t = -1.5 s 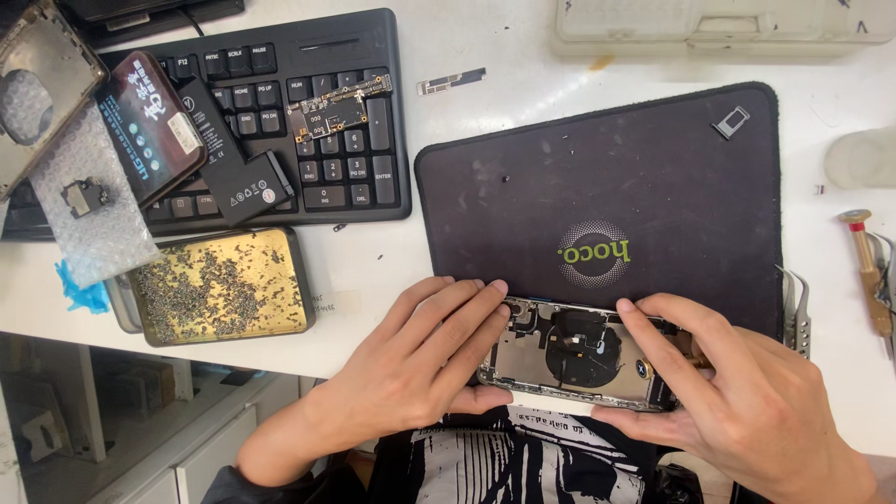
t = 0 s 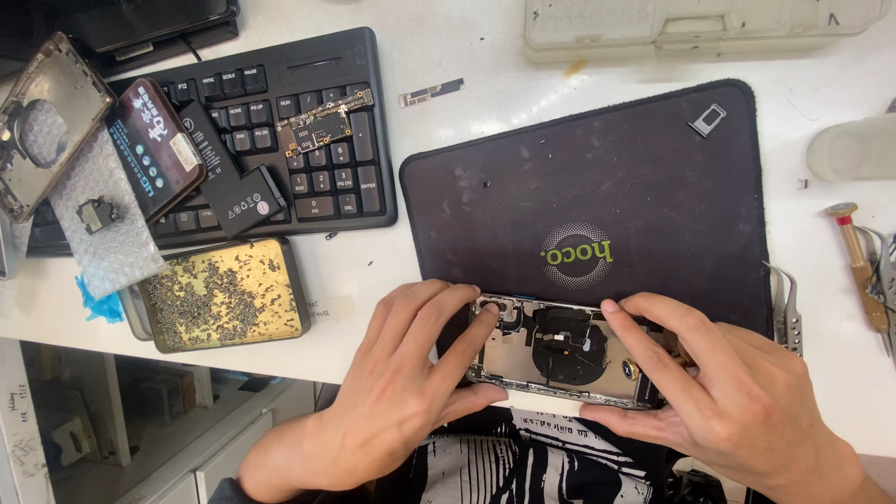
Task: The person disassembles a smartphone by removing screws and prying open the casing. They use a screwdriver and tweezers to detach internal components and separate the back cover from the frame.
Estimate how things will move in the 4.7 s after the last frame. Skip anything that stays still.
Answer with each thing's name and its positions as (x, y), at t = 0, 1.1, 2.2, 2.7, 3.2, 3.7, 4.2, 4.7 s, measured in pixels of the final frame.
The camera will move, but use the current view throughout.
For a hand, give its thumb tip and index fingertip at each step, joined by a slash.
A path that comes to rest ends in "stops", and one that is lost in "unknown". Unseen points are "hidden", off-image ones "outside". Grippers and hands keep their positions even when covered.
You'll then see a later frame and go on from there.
open phone chassis with black charging coil: (574, 351) (530, 367) (523, 362) (528, 357) (529, 355) stops
gold screwdriver with black cap: (658, 361) (553, 345) (553, 362) (572, 329) (555, 344) (549, 353) (532, 367) (555, 351)
left hand: (499, 401)/(487, 312) (478, 416)/(462, 322) (464, 406)/(456, 328) (462, 404)/(455, 329) (466, 405)/(459, 331) (468, 397)/(461, 326) (471, 398)/(463, 327) (475, 399)/(477, 320)
right hand: (592, 407)/(617, 315) (518, 342)/(484, 322) (507, 346)/(496, 327) (523, 345)/(499, 313) (527, 344)/(503, 316) (508, 351)/(501, 320) (508, 347)/(503, 319) (515, 341)/(505, 320)

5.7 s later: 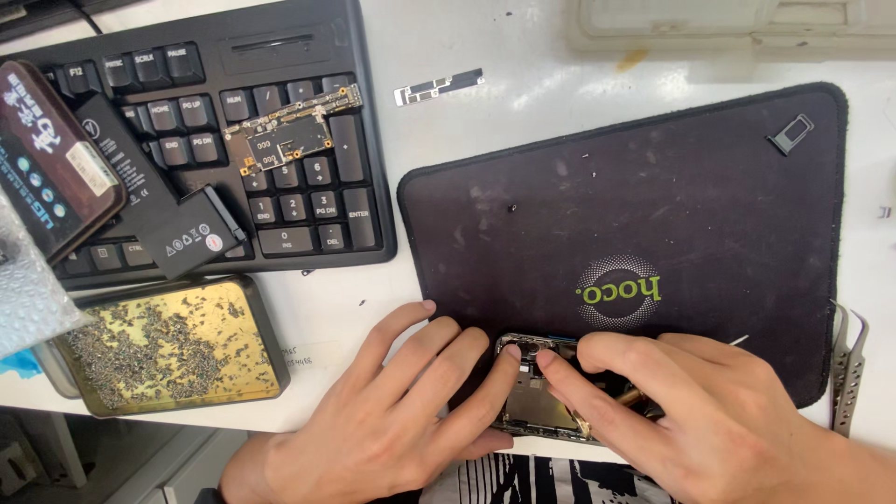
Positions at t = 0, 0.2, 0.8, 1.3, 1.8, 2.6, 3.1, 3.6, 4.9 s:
open phone chassis with black charging coil: (602, 396) (606, 395) (608, 392) (616, 394) (618, 395) (616, 393) (635, 395) (615, 406) (612, 393)
gold screwdriver with black cap: (629, 399) (645, 382) (685, 359) (692, 354) (692, 353) (681, 362) outside outside (891, 342)
curved metal tweezers: (847, 371) (847, 371) (847, 371) (847, 371) (847, 371) (847, 371) (847, 371) (847, 371) (645, 396)
left hand: (505, 448)/(503, 355) (504, 454)/(505, 355) (519, 445)/(519, 337) (528, 434)/(522, 338) (527, 435)/(519, 341) (522, 449)/(527, 350) (540, 454)/(543, 321) (533, 461)/(526, 341) (531, 441)/(511, 351)
right hand: (590, 413)/(557, 358) (597, 402)/(569, 347) (585, 391)/(608, 315) (586, 378)/(609, 315) (580, 380)/(607, 317) (589, 395)/(613, 315) (823, 313)/(837, 252) (847, 322)/(874, 303) (608, 407)/(596, 357)

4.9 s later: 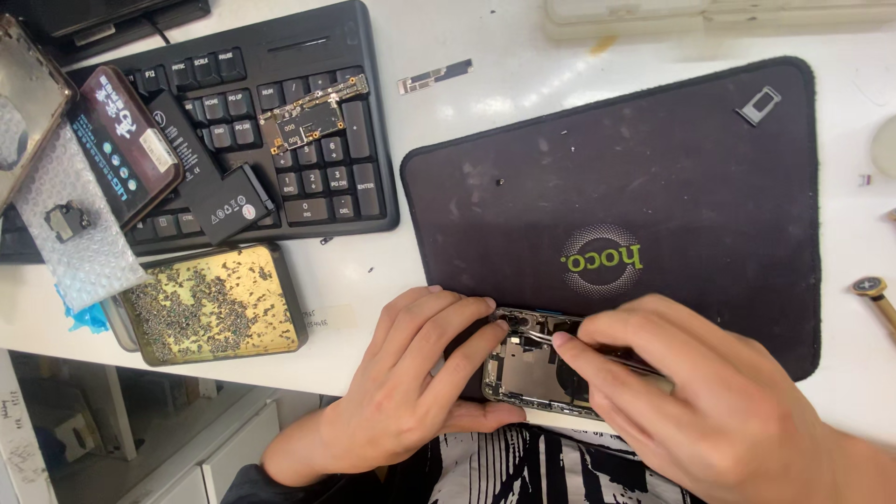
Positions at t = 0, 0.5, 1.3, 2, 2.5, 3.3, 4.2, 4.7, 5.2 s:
open phone chassis with black charging coil: (595, 370) (603, 370) (606, 368) (608, 367) (609, 368) (611, 370) (601, 371) (578, 372) (576, 370)
curved metal tweezers: (602, 357) (600, 367) (602, 363) (604, 358) (606, 359) (607, 363) (575, 460) (559, 403) (542, 398)
right hand: (593, 385)/(576, 332) (588, 381)/(572, 347) (586, 377)/(568, 338) (588, 384)/(567, 337) (587, 378)/(567, 338) (587, 380)/(570, 341) (607, 405)/(571, 365) (573, 363)/(526, 324) (580, 363)/(530, 323)

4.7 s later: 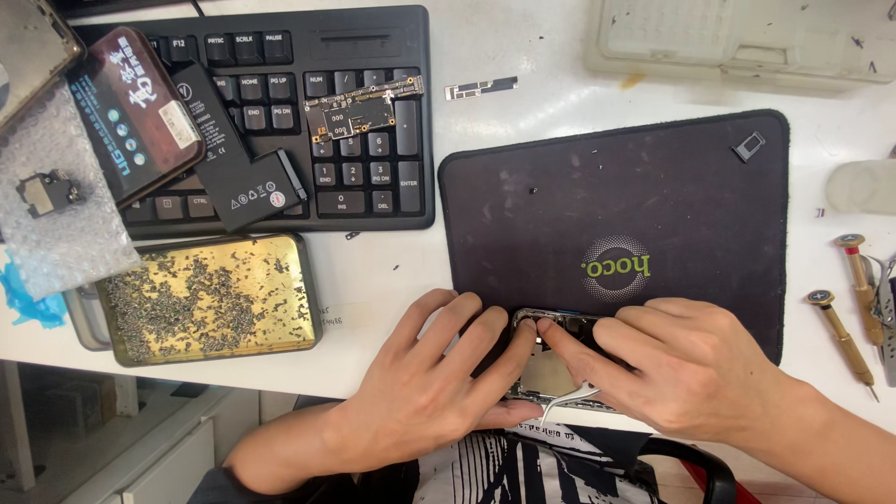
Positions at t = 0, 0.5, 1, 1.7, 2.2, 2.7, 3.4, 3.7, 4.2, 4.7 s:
open phone chassis with black charging coil: (602, 364) (598, 363) (599, 364) (625, 370) (629, 376) (631, 372) (628, 368) stops
curved metal tweezers: (588, 392) (566, 391) (596, 370) (801, 374) (818, 355) (816, 331) (830, 367) (839, 376) stops
left hand: (540, 415)/(523, 327) (528, 414)/(514, 319) (501, 427)/(518, 330) (516, 419)/(520, 337) (547, 426)/(538, 348) (543, 426)/(538, 345) (539, 417)/(538, 340) stops
right hand: (590, 358)/(552, 321) (594, 358)/(548, 322) (605, 365)/(553, 321) (735, 364)/(735, 306) (797, 349)/(837, 332) (803, 335)/(836, 323) (744, 388)/(803, 363) (635, 444)/(697, 349) (620, 431)/(646, 351) (619, 424)/(645, 345)

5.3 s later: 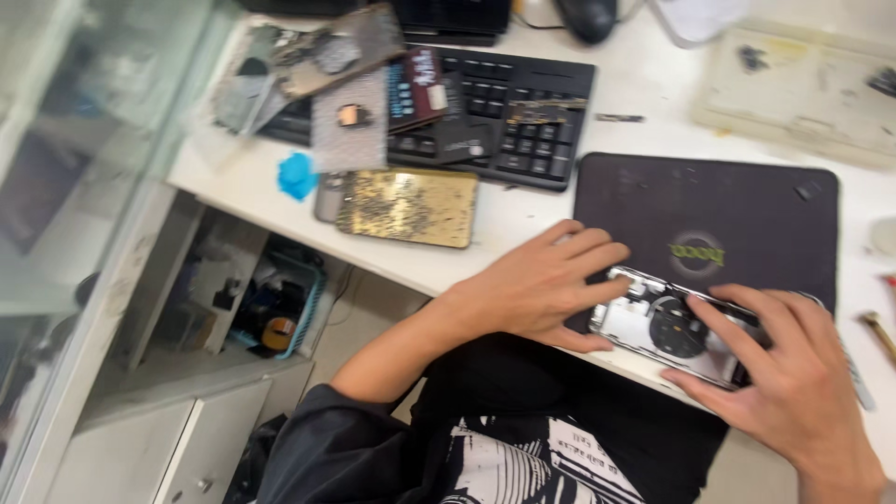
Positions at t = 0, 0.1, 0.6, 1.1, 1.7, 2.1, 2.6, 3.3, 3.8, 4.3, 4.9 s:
open phone chassis with black charging coil: (675, 329) (672, 330) (675, 338) (695, 318) (699, 323) (706, 311) (741, 307) stops
empty phone housing with round hole: (337, 53) (337, 53) (337, 53) (336, 48) (377, 73) (545, 270) (629, 291) (692, 338) (705, 343) (687, 403) (687, 408)
left hand: (610, 346)/(618, 282) (603, 348)/(615, 283) (594, 353)/(615, 291) (310, 101)/outside (353, 149)/(321, 43) (514, 355)/(490, 249) (600, 387)/(567, 273) (623, 365)/(655, 330) (629, 385)/(642, 317) (623, 361)/(656, 322) (647, 374)/(676, 325)
right hand: (676, 367)/(699, 301) (683, 369)/(706, 304) (689, 360)/(719, 296) (701, 345)/(734, 281) (706, 347)/(744, 285) (710, 340)/(748, 283) (656, 386)/(675, 331) (710, 389)/(715, 347) (697, 400)/(720, 356) (789, 431)/(785, 368) (771, 416)/(749, 374)

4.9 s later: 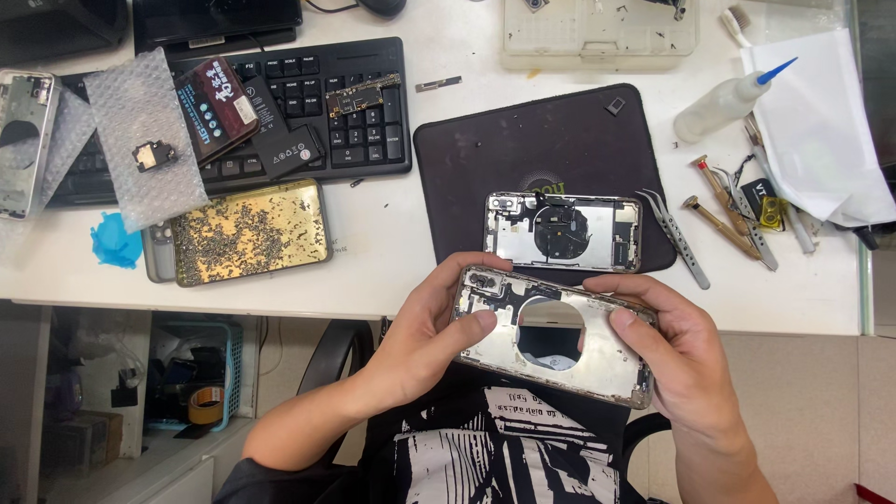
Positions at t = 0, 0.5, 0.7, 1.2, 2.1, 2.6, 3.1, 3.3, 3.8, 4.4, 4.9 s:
curved metal tweezers: (675, 238) (675, 238) (675, 238) (675, 238) (675, 238) (666, 238) (648, 346) (598, 357) (583, 366) (578, 370) (577, 370)
empty phone housing with round hole: (554, 335) (493, 315) (482, 320) (477, 339) stops
left hand: (490, 318)/(507, 265) (452, 292)/(494, 244) (410, 280)/(508, 271) (419, 260)/(521, 292) (420, 256)/(517, 314) (408, 256)/(514, 312) (419, 266)/(519, 295) (419, 267)/(519, 297) (418, 269)/(521, 298) (416, 270)/(518, 296) (419, 268)/(518, 291)
right hand: (614, 314)/(591, 285) (548, 338)/(545, 301) (566, 366)/(549, 324) (669, 241)/(683, 224) (699, 225)/(702, 210) (667, 242)/(676, 226) (625, 332)/(631, 311) (583, 351)/(590, 329) (568, 361)/(574, 337) (563, 365)/(568, 339) (563, 366)/(567, 339)

